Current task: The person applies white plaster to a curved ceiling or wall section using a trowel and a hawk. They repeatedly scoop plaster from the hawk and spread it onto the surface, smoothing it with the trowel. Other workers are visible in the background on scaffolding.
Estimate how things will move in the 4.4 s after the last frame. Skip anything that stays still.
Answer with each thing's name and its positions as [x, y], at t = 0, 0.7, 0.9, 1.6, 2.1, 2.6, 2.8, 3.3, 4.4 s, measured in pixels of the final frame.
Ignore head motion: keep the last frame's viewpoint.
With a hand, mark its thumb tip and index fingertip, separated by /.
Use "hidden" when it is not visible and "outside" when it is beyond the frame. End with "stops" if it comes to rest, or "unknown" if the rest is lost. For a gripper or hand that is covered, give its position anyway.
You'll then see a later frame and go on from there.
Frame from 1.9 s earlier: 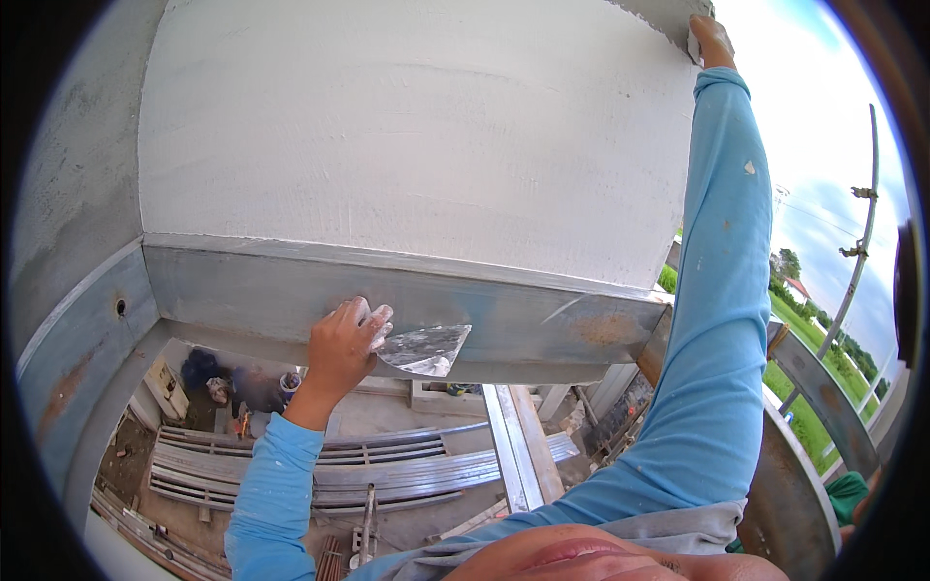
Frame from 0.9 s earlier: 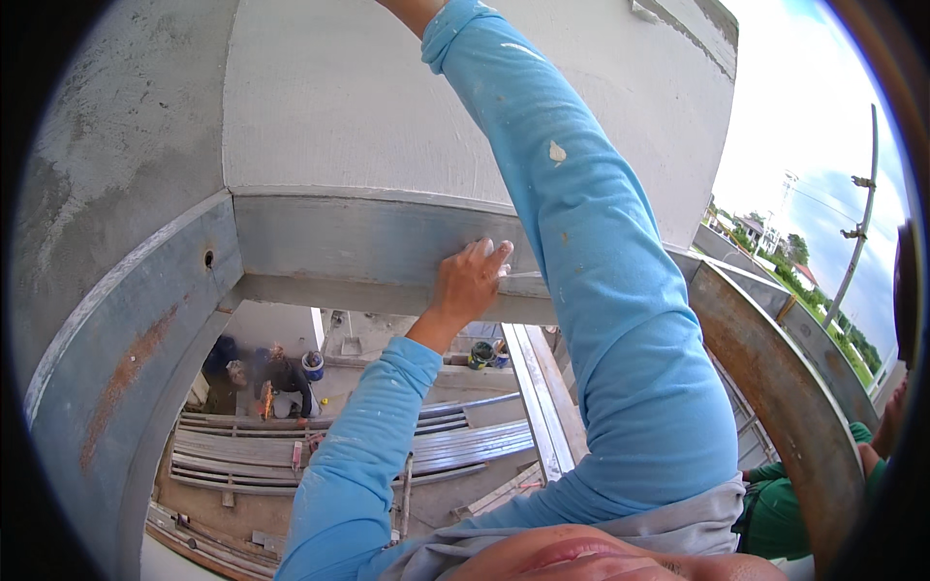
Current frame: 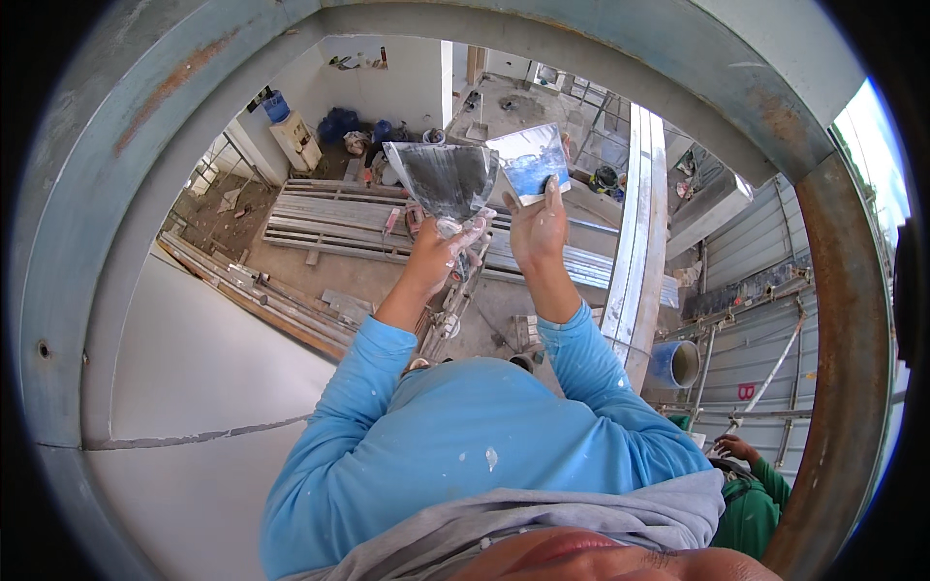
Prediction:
wide putty knife with black and orange handle: [445, 184] [522, 139] [568, 112] hidden hidden hidden hidden hidden hidden
small rectangular steel scraper plate: [530, 163] [595, 94] [656, 87] [589, 70] [614, 0] [614, 8] [615, 8] [623, 17] [614, 13]
left hand: [477, 222]/[480, 212] [595, 146]/[599, 133] [646, 136]/[657, 130] [565, 92]/[568, 82] [617, 4]/[592, 1] [610, 9]/[581, 7] [613, 11]/[584, 8] [612, 24]/[596, 14] [618, 17]/[591, 14]
right hand: [554, 176]/[537, 162] [611, 187]/[605, 181] [663, 183]/[664, 180] unknown

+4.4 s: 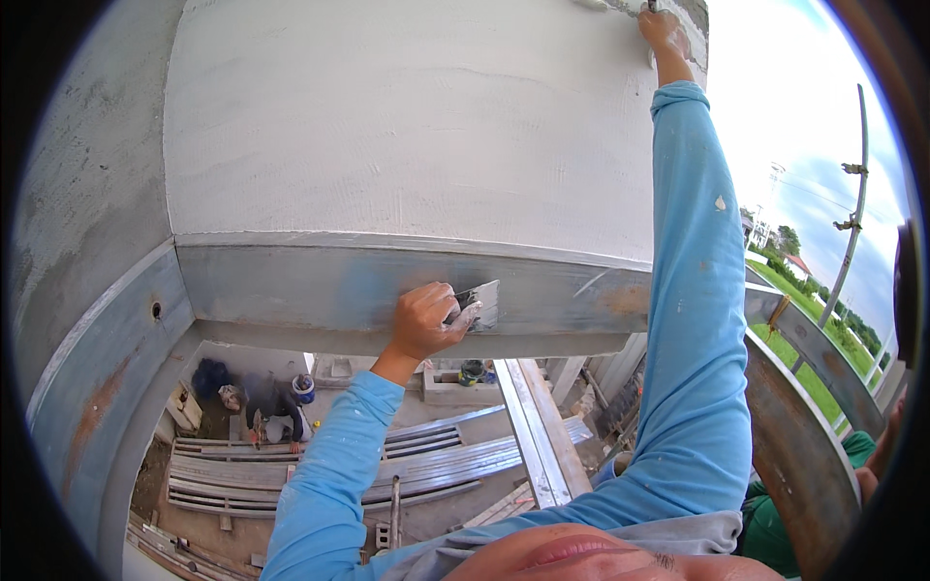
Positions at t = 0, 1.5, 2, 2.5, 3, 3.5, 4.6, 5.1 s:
wide putty knife with black and orange handle: [650, 6] [730, 65] [728, 59] [704, 41] hidden hidden [701, 45] [602, 89]
right hand: [656, 7]/[666, 15] [730, 56]/[736, 63] [728, 54]/[736, 64] [702, 45]/[711, 55] outside outside [688, 59]/[700, 68] outside

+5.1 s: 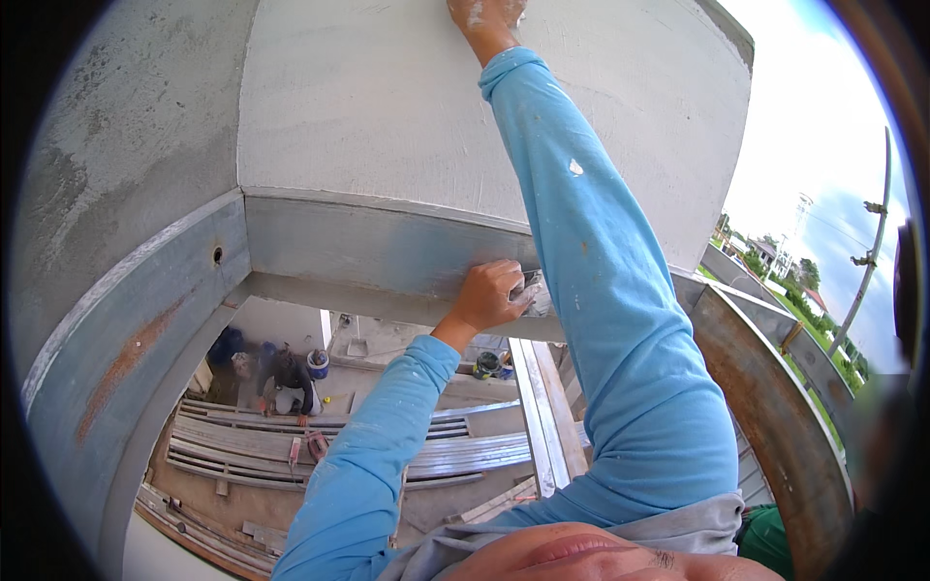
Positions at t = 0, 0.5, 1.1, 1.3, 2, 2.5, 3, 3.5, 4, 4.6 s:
wide putty knife with black and orange handle: [667, 114] [423, 249] [511, 488] [511, 480] [467, 469] [462, 453] [441, 425] [489, 435] [485, 428] [425, 397]
small rectangular steel scraper plate: [533, 293] [389, 423] [394, 525] [393, 518] [488, 522] [517, 466] [551, 440] [561, 415] [539, 437] [555, 430]
left hand: [527, 291]/[516, 283] [376, 430]/[376, 432] [371, 520]/[375, 512] [373, 514]/[377, 503] [465, 503]/[470, 494] [518, 489]/[501, 485] [470, 470]/[454, 455] [485, 475]/[486, 452] [455, 459]/[484, 431] [423, 433]/[429, 438]
right hand: outside [406, 253]/[422, 214] [500, 497]/[505, 497] [523, 506]/[515, 487] [491, 519]/[478, 482] [516, 495]/[511, 471] [570, 445]/[561, 438] [572, 426]/[560, 419] [543, 449]/[533, 439] [571, 438]/[554, 423]

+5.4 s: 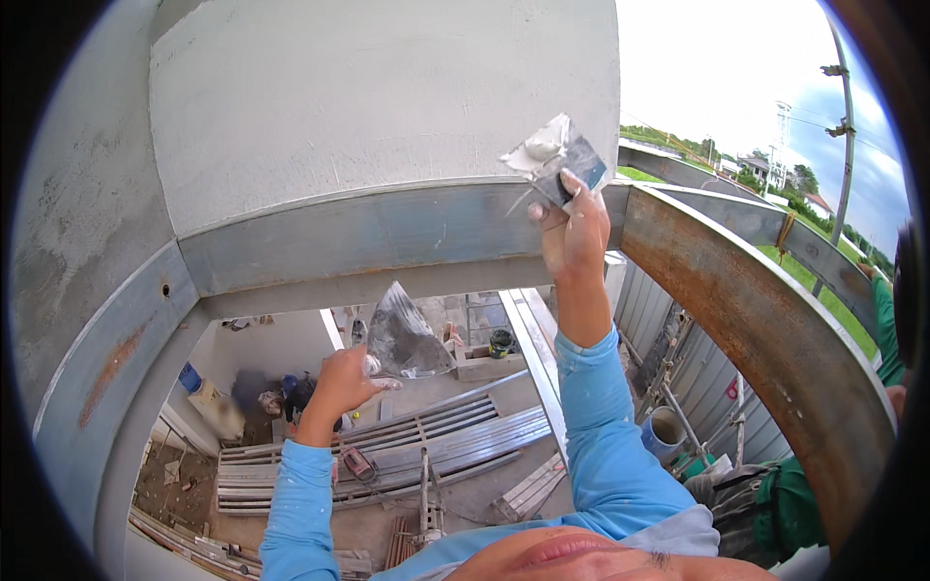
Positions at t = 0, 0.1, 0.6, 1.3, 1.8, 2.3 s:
wide putty knife with black and orange handle: [400, 341] [433, 294] [458, 247] [468, 250] stops
small rectangular steel scraper plate: [557, 161] [617, 39] outside outside outside outside
left hand: [383, 376]/[371, 357] [395, 314]/[389, 295] [421, 258]/[419, 245] [423, 257]/[422, 248] [429, 255]/[428, 246] [433, 268]/[428, 251]
right hand: [571, 176]/[566, 161] [625, 50]/[616, 43] outside outside outside outside

